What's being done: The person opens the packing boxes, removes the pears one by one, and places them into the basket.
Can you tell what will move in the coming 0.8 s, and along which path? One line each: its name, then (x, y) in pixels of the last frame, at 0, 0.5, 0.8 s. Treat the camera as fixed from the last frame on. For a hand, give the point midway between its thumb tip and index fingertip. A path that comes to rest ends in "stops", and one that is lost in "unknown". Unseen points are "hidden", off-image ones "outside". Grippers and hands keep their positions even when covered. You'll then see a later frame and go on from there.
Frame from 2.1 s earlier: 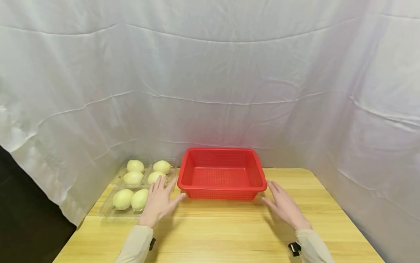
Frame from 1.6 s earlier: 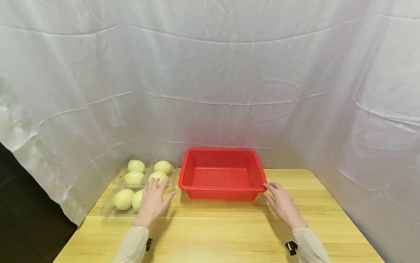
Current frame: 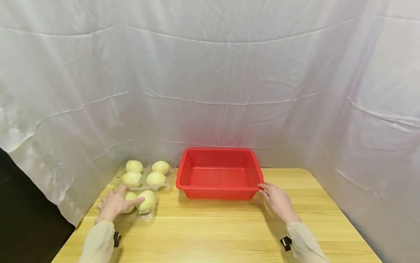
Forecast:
clear plastic clamshell box: (135, 204) (144, 206) (152, 210)
pale yellow pear: (128, 202) (136, 206) (144, 210)
pale yellow pear: (146, 200) (154, 201) (161, 203)
left hand: (136, 192) (141, 194) (147, 200)

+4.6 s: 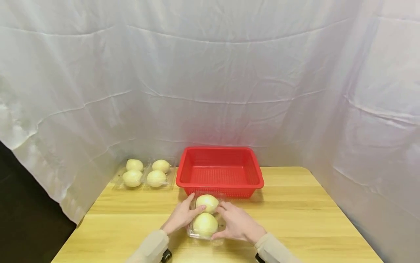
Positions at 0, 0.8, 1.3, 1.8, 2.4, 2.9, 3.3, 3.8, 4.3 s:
left hand: (200, 199) (201, 203) (199, 213) (197, 228) (195, 232) (197, 230) (194, 232) (194, 219) (194, 204)
right hand: (213, 225) (211, 224) (204, 225) (200, 226) (198, 225) (198, 225) (198, 223) (198, 226) (197, 226)

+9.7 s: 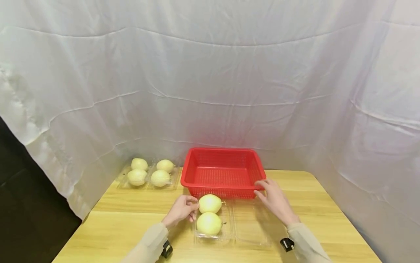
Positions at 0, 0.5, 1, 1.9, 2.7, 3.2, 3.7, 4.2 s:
pale yellow pear: (209, 224) (209, 224) (209, 224) (213, 226) (213, 213) (201, 189) (192, 181) (193, 173)
left hand: (201, 203) (202, 204) (206, 207) (220, 225) (220, 215) (207, 187) (196, 174) (196, 168)

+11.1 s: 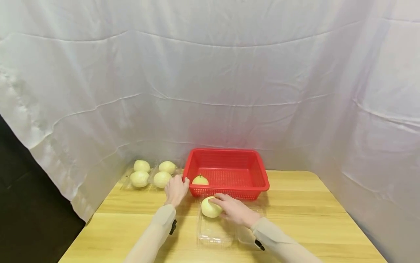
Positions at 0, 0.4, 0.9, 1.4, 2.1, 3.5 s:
pale yellow pear: (211, 207) (212, 209) (212, 211) (214, 210) (217, 198) (221, 175)
right hand: (216, 207) (211, 211) (210, 214) (213, 212) (216, 198) (218, 174)

